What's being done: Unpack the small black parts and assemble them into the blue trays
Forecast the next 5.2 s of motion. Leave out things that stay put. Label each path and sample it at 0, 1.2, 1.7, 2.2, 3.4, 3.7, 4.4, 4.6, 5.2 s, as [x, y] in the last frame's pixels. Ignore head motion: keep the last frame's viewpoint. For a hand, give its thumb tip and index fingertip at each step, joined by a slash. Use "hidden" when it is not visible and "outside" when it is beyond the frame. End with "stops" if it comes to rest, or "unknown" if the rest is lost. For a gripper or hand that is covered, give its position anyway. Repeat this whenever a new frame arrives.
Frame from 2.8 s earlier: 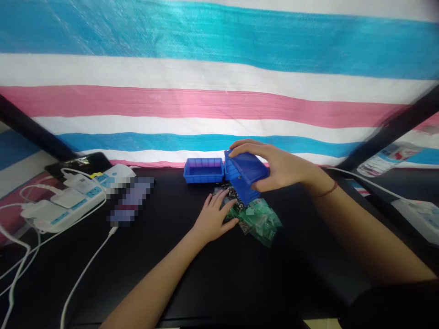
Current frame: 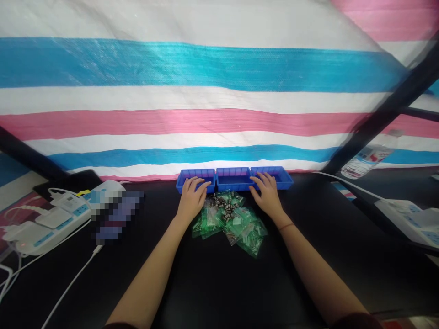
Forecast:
small green parts bag: hidden hidden hidden [221, 210] [230, 204] stops
left hand: [205, 189]/[210, 184] [219, 206]/[219, 193] [212, 199]/[214, 197] [213, 196]/[217, 194] [226, 210]/[226, 193] [220, 204]/[226, 194] [227, 209]/[225, 192] [222, 205]/[228, 197] [227, 208]/[228, 199]
right hand: [252, 187]/[250, 180] [240, 207]/[237, 193] [233, 213]/[234, 206] [227, 214]/[226, 208] [237, 209]/[237, 197] [244, 208]/[240, 210] [238, 208]/[238, 197] [242, 207]/[239, 206] [236, 209]/[236, 197]

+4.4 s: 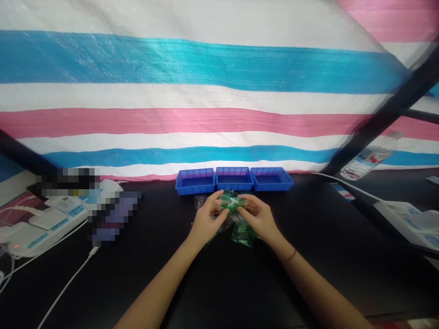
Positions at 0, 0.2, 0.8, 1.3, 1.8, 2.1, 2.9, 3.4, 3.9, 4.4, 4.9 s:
small green parts bag: [231, 203] [232, 204] [229, 205] [197, 176] [197, 183] stops
small green parts bag: [209, 231] [209, 231] [209, 231] [209, 231] [209, 229] [210, 209] [226, 207] stops
left hand: [226, 210]/[224, 193] [222, 206]/[227, 198] [226, 209]/[227, 199] [196, 179]/[193, 171] [204, 235]/[203, 212] [213, 214]/[209, 194] [219, 206]/[216, 201] [221, 210]/[220, 191] [222, 209]/[221, 194] [221, 208]/[224, 200] [223, 208]/[225, 199]
right hand: [237, 209]/[237, 197] [241, 208]/[239, 207] [236, 210]/[235, 198] [246, 201]/[246, 192] [240, 208]/[236, 206] [232, 215]/[228, 208] [240, 211]/[231, 204] [236, 210]/[234, 201] [242, 209]/[236, 209] [235, 212]/[232, 202] [236, 212]/[233, 205]

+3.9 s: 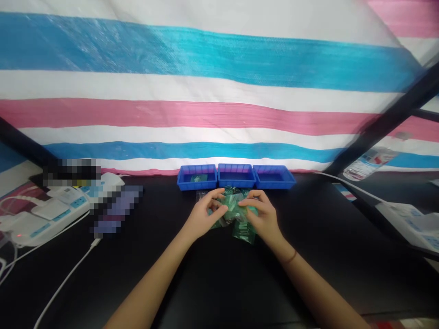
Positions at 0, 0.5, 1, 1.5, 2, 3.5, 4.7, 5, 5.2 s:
small green parts bag: [233, 206] [231, 205] [231, 205] [233, 203] [231, 203] [200, 178] stops
small green parts bag: hidden hidden hidden hidden hidden [205, 194] [229, 204] [228, 206] [226, 207]
left hand: [225, 205]/[224, 191] [223, 204]/[227, 196] [225, 204]/[227, 195] [226, 205]/[226, 192] [228, 205]/[226, 191] [204, 196]/[202, 189] [222, 213]/[222, 197] [220, 210]/[221, 201] [220, 212]/[222, 201]
right hand: [245, 205]/[238, 205] [237, 209]/[234, 198] [239, 209]/[236, 202] [245, 205]/[238, 200] [238, 207]/[235, 196] [230, 216]/[226, 201] [239, 208]/[233, 207] [239, 206]/[233, 199] [232, 213]/[230, 202]

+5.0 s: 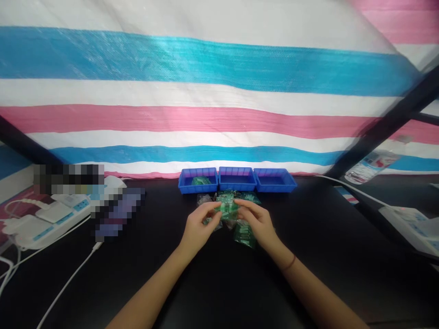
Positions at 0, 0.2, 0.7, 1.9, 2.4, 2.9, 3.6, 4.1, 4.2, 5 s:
small green parts bag: [228, 209] [227, 211] [229, 212] [197, 180] stops
small green parts bag: [213, 222] [213, 222] [213, 222] [213, 222] [213, 222] [217, 215] [232, 208] stops
left hand: [221, 214]/[222, 204] [221, 215]/[223, 204] [223, 216]/[222, 198] [197, 182]/[190, 174] [211, 209]/[208, 210] [213, 221]/[214, 212] [224, 214]/[228, 209] [225, 211]/[228, 206] [222, 206]/[227, 204] [225, 213]/[227, 205]
right hand: [240, 209]/[234, 202] [233, 217]/[231, 205] [237, 213]/[238, 210] [246, 204]/[243, 197] [253, 200]/[250, 199] [240, 211]/[235, 210] [237, 212]/[238, 198] [239, 212]/[236, 210] [240, 210]/[237, 209] [237, 213]/[234, 201]

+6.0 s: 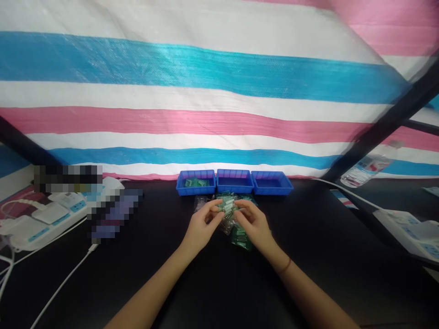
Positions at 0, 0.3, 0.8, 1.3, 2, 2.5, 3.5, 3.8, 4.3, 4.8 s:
small green parts bag: [228, 207] [227, 208] [204, 181] [198, 183] stops
small green parts bag: hidden hidden [225, 206] [229, 208] [225, 215] [231, 209] [228, 205] [230, 214] [228, 210] [229, 210]
left hand: [222, 214]/[222, 202] [222, 214]/[223, 202] [200, 181]/[203, 176] [219, 208]/[222, 204] [213, 207]/[219, 210] [225, 212]/[225, 201] [216, 207]/[220, 195] [222, 207]/[225, 199] [222, 212]/[225, 204] [221, 211]/[220, 196]
right hand: [236, 212]/[234, 205] [232, 216]/[232, 204] [246, 204]/[245, 197] [243, 207]/[239, 206] [234, 214]/[236, 202] [240, 207]/[236, 202] [240, 212]/[237, 210] [246, 212]/[238, 214] [234, 215]/[230, 205] [237, 214]/[236, 205]

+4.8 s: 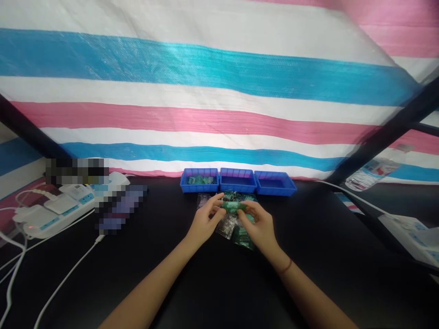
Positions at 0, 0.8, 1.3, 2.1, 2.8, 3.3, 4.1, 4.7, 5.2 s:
small green parts bag: [233, 207] [231, 206] [196, 176] [197, 179] stops
small green parts bag: hidden hidden [249, 213] [244, 200] [225, 210] [230, 208] stops
left hand: [223, 209]/[223, 194] [227, 212]/[226, 197] [195, 174]/[193, 167] [228, 215]/[231, 202] [219, 207]/[222, 197] [223, 209]/[220, 193] [224, 209]/[224, 197] [223, 205]/[226, 201] [226, 211]/[226, 201]
right hand: [240, 212]/[239, 203] [233, 215]/[231, 202] [255, 197]/[256, 190] [252, 203]/[245, 198] [233, 216]/[229, 208] [237, 211]/[236, 199] [235, 212]/[237, 196] [241, 211]/[233, 212] [232, 215]/[232, 202]

